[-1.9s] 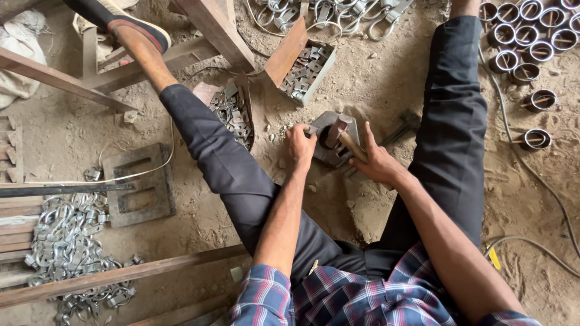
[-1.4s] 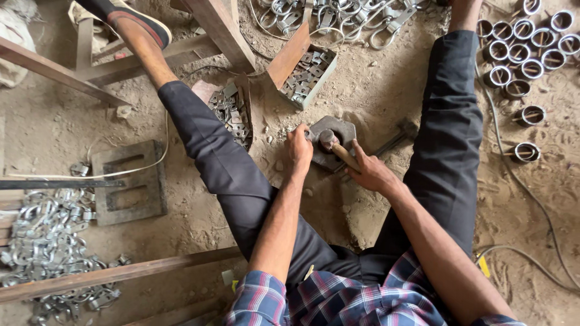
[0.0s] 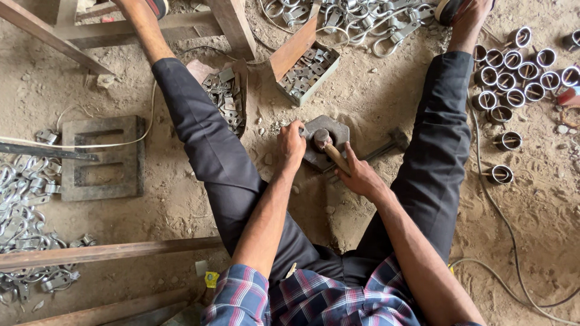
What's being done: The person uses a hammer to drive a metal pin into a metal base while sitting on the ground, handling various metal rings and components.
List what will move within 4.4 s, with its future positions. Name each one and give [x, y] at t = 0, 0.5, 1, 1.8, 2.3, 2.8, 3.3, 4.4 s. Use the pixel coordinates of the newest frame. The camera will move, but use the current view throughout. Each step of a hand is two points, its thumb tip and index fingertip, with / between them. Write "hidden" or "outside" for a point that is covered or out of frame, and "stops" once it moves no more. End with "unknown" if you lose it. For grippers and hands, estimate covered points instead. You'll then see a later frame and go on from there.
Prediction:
wooden-handled hammer: [331, 149] [330, 149] [331, 150] [330, 150] [330, 149] [330, 150] [330, 151] [307, 136]
left hand: [302, 136]/[302, 127] [301, 136]/[301, 128] [303, 137]/[301, 127] [302, 136]/[302, 128] [302, 137]/[301, 126] [303, 138]/[301, 127] [302, 141]/[294, 119] [264, 132]/[260, 119]
right hand: [336, 172]/[350, 141] [337, 172]/[350, 141] [336, 172]/[350, 141] [336, 172]/[349, 141] [336, 172]/[349, 142] [337, 172]/[350, 142] [337, 173]/[344, 141] [312, 158]/[305, 130]

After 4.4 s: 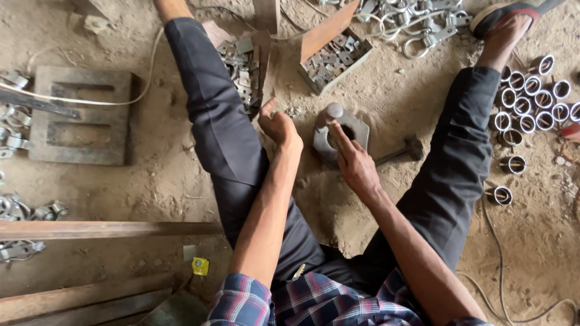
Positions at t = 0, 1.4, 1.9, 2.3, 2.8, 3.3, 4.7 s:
wooden-handled hammer: [336, 129] [340, 139] [340, 137] [349, 138] [355, 142] [351, 143] [345, 139]
left hand: [278, 115]/[276, 100] [318, 114]/[311, 101] [313, 119]/[311, 96] [315, 120]/[314, 95] [305, 107]/[306, 100] [306, 108]/[307, 99] [311, 123]/[309, 110]
right hand: [337, 153]/[335, 122] [343, 172]/[353, 136] [341, 166]/[354, 134] [351, 167]/[365, 136] [366, 168]/[356, 138] [359, 171]/[354, 140] [349, 168]/[351, 135]

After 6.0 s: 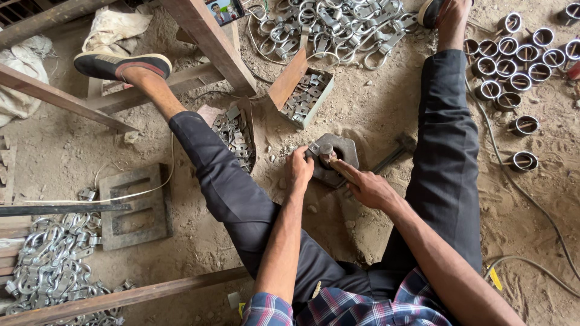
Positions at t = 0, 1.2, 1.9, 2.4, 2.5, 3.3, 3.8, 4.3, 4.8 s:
left hand: [309, 158]/[306, 147] [310, 157]/[306, 147] [309, 160]/[306, 148] [310, 160]/[306, 148] [310, 160]/[306, 148] [309, 160]/[306, 147] [309, 160]/[305, 148] [311, 152]/[306, 143] [298, 154]/[299, 143]

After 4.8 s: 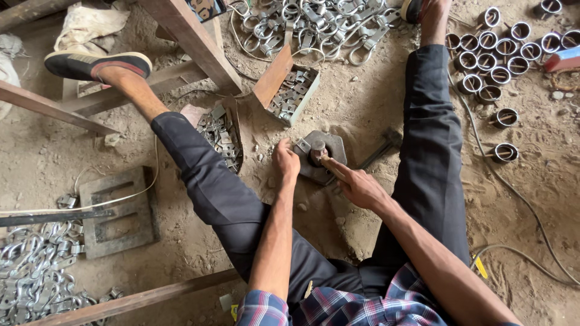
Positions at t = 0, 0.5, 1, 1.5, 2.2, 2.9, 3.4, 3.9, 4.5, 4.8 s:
wooden-handled hammer: [326, 161] [316, 130] [314, 147] [314, 146] [317, 140] [327, 137] [328, 137] [327, 138] [321, 136] [315, 142]
left hand: [287, 150]/[289, 140] [270, 152]/[258, 138] [273, 150]/[268, 137] [282, 158]/[276, 142] [289, 156]/[283, 139] [294, 153]/[286, 137] [288, 159]/[286, 136] [286, 160]/[278, 136] [276, 156]/[262, 143] [276, 156]/[261, 145]
right hand: [341, 184]/[329, 155] [328, 158]/[323, 129] [329, 170]/[318, 144] [328, 171]/[317, 143] [332, 166]/[325, 139] [338, 165]/[333, 136] [339, 165]/[334, 135] [339, 164]/[335, 137] [330, 162]/[324, 135] [331, 168]/[320, 142]

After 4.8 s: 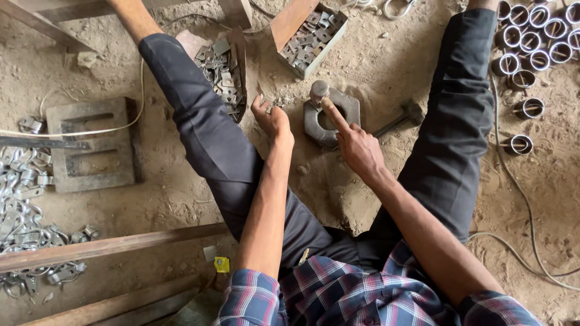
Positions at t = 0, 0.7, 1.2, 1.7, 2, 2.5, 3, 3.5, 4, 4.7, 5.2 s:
wooden-handled hammer: [326, 103] [347, 101] [351, 102] [349, 106] [351, 105] [329, 109] [332, 108] [351, 101] [345, 102] [314, 105] [319, 109]
left hand: [275, 112]/[259, 97] [327, 115]/[313, 95] [322, 107]/[311, 91] [320, 113]/[306, 98] [298, 103]/[290, 93] [285, 111]/[282, 101] [307, 115]/[307, 100] [318, 117]/[313, 107] [292, 111]/[288, 90] [282, 111]/[273, 96] [284, 111]/[278, 97]
right hand: [338, 136]/[332, 104] [355, 132]/[352, 99] [356, 132]/[355, 99] [352, 136]/[352, 101] [355, 135]/[357, 101] [340, 138]/[336, 107] [343, 140]/[339, 106] [350, 135]/[355, 102] [347, 134]/[350, 100] [327, 135]/[320, 103] [330, 140]/[323, 108]

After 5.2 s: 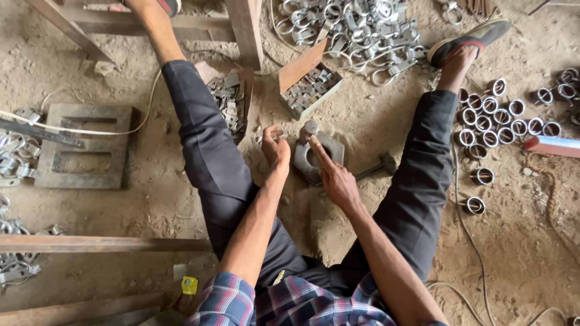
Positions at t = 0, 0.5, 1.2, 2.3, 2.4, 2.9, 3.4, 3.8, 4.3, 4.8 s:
wooden-handled hammer: [314, 142] [325, 132] [325, 145] [326, 163] [327, 163] [333, 164] [334, 162] [330, 162] stops
small metal bracket with hole: [304, 139] [304, 139] [307, 143] [291, 100] [298, 82] hidden hidden hidden hidden hidden
small metal bracket with hole: hidden hidden hidden hidden hidden hidden hidden hidden [254, 109] [301, 141]
left hand: [280, 140]/[277, 126] [279, 143]/[276, 128] [302, 145]/[304, 133] [288, 103]/[289, 102] [294, 83]/[297, 84] [225, 100]/[225, 96] [234, 125]/[219, 119] [238, 130]/[230, 119] [258, 109]/[253, 113] [304, 141]/[302, 139]
right hand: [321, 171]/[319, 142] [329, 162]/[331, 135] [330, 174]/[329, 144] [332, 187]/[336, 160] [333, 188]/[337, 160] [340, 187]/[341, 158] [341, 184]/[342, 158] [337, 185]/[337, 159] stops

